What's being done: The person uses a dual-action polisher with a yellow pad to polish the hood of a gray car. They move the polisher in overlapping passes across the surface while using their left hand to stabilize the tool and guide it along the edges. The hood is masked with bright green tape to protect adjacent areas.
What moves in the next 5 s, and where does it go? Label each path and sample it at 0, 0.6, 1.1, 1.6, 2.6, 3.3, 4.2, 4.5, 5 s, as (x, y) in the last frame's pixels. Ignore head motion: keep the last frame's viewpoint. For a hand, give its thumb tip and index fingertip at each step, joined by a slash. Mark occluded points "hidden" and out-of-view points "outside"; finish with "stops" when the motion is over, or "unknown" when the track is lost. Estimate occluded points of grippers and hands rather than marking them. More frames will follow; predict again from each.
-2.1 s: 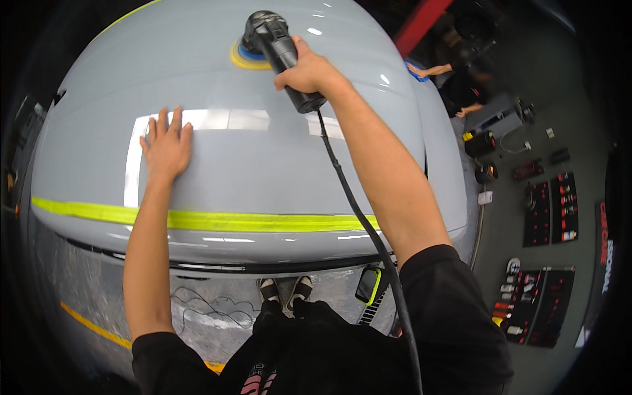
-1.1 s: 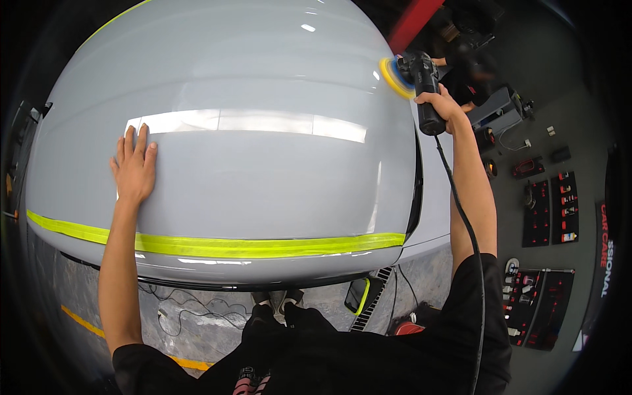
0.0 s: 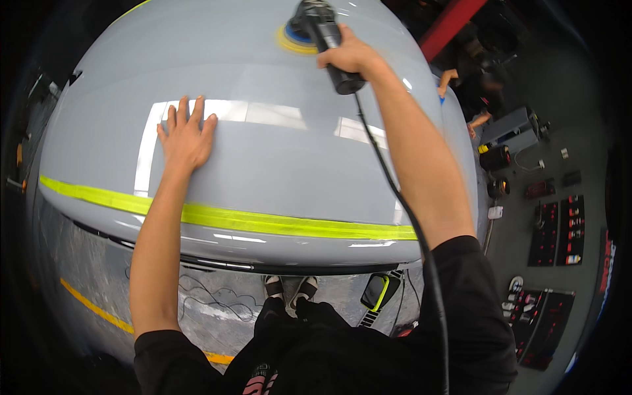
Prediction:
black dual-action polisher with yellow pad: (323, 38) (365, 56) (444, 87) (453, 90) (469, 165) (451, 200) (438, 191) (423, 194) (409, 199)
left hand: (212, 117)/(199, 99) (206, 115)/(191, 95) (271, 123)/(257, 74) (272, 129)/(253, 75) (275, 113)/(258, 69) (485, 210)/(483, 180) (469, 193)/(464, 179) (459, 198)/(457, 183) (447, 207)/(444, 195)
right hand: (324, 66)/(345, 29) (361, 89)/(383, 52) (438, 105)/(454, 82) (452, 103)/(459, 86) (464, 190)/(474, 166) (440, 245)/(464, 208) (436, 264)/(444, 222) (421, 267)/(436, 227) (410, 278)/(426, 234)

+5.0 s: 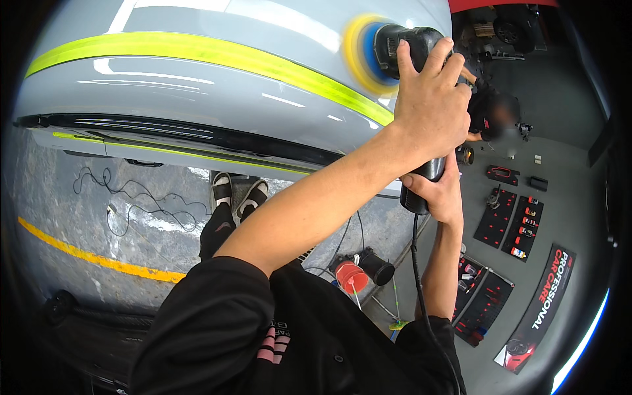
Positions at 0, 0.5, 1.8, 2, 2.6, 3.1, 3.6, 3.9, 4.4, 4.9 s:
black dual-action polisher with yellow pad: (419, 89) (413, 84) (252, 23) (262, 22) (411, 109) (430, 124) (414, 114) (437, 138) (444, 153) (445, 145)
left hand: (459, 110)/(458, 98) (459, 104)/(456, 89) outside outside (439, 105)/(442, 95) (451, 133)/(454, 122) (436, 117)/(442, 109) (457, 157)/(459, 149) (458, 175)/(460, 164) (462, 168)/(465, 157)
right hand: (404, 178)/(424, 137) (402, 179)/(422, 133) (249, 131)/(306, 33) (236, 131)/(296, 29) (384, 182)/(429, 132) (399, 196)/(436, 151) (389, 194)/(430, 142) (404, 201)/(443, 169) (425, 204)/(437, 181) (425, 198)/(442, 174)

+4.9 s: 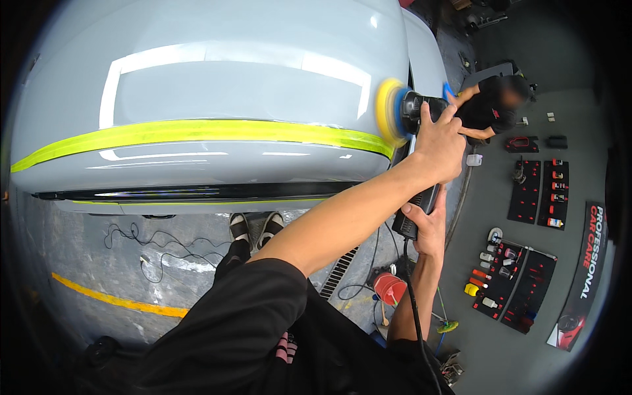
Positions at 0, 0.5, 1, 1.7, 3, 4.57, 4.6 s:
black dual-action polisher with yellow pad: (423, 138) (379, 97) (240, 72) (219, 38) (411, 69) outside outside
left hand: (451, 157)/(452, 144) (415, 103)/(415, 90) (268, 36)/(270, 22) outside (241, 114)/(233, 82) (162, 96)/(139, 79) (163, 96)/(139, 79)
right hand: (406, 206)/(427, 171) (362, 189)/(406, 124) (249, 163)/(294, 66) (225, 104)/(256, 22) (404, 122)/(435, 83) (254, 34)/outside (252, 32)/outside

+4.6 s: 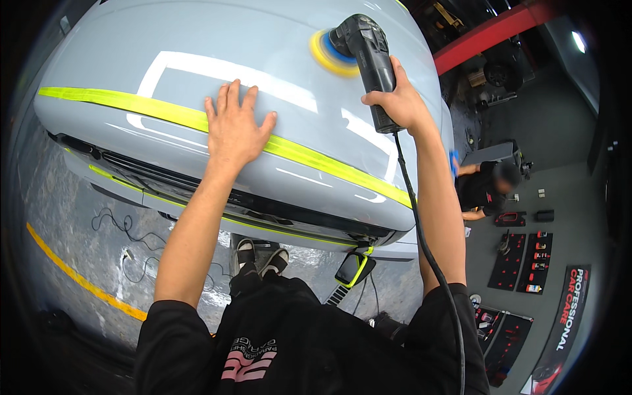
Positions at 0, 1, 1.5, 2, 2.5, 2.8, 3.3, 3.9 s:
black dual-action polisher with yellow pad: (367, 60) (371, 59) (396, 77) (419, 98) (442, 124) (454, 137) (460, 144) (459, 119)
left hand: (269, 114)/(250, 87) (267, 115)/(248, 88) (263, 115)/(246, 89) (261, 115)/(243, 88) (257, 115)/(240, 88) (252, 117)/(237, 89) (246, 118)/(233, 90) (243, 121)/(233, 91)
right hand: (368, 102)/(394, 61) (370, 99)/(396, 59) (392, 115)/(417, 79) (414, 135)/(439, 103) (434, 156)/(458, 132) (443, 166)/(465, 146) (454, 165)/(467, 152) (454, 133)/(469, 127)

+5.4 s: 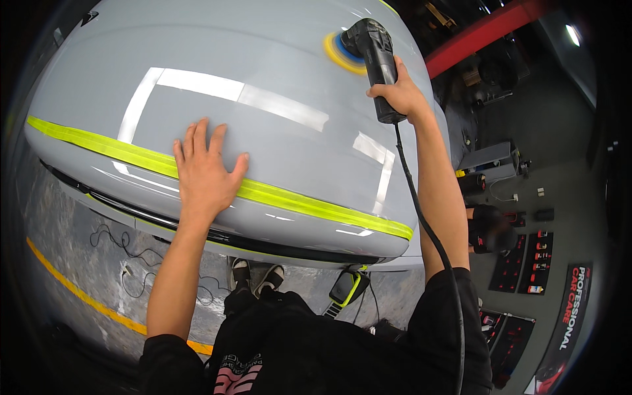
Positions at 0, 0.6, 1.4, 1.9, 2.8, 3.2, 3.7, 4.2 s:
black dual-action polisher with yellow pad: (375, 59) (348, 43) (342, 41) (357, 48) (338, 40) (333, 38) (347, 42) (330, 33)
right hand: (371, 94)/(396, 59) (347, 77)/(370, 38) (342, 76)/(365, 34) (357, 82)/(378, 43) (337, 77)/(360, 33) (332, 73)/(355, 29) (346, 77)/(370, 36) (328, 67)/(354, 28)

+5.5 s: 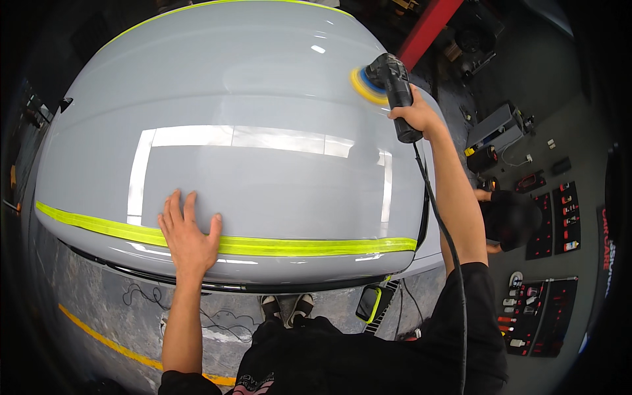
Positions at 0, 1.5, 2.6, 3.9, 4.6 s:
black dual-action polisher with yellow pad: (393, 89) (282, 59) (271, 60) (284, 62) (300, 64)
right hand: (391, 115)/(407, 85) (286, 89)/(302, 43) (274, 94)/(293, 46) (289, 98)/(304, 50) (304, 98)/(320, 49)

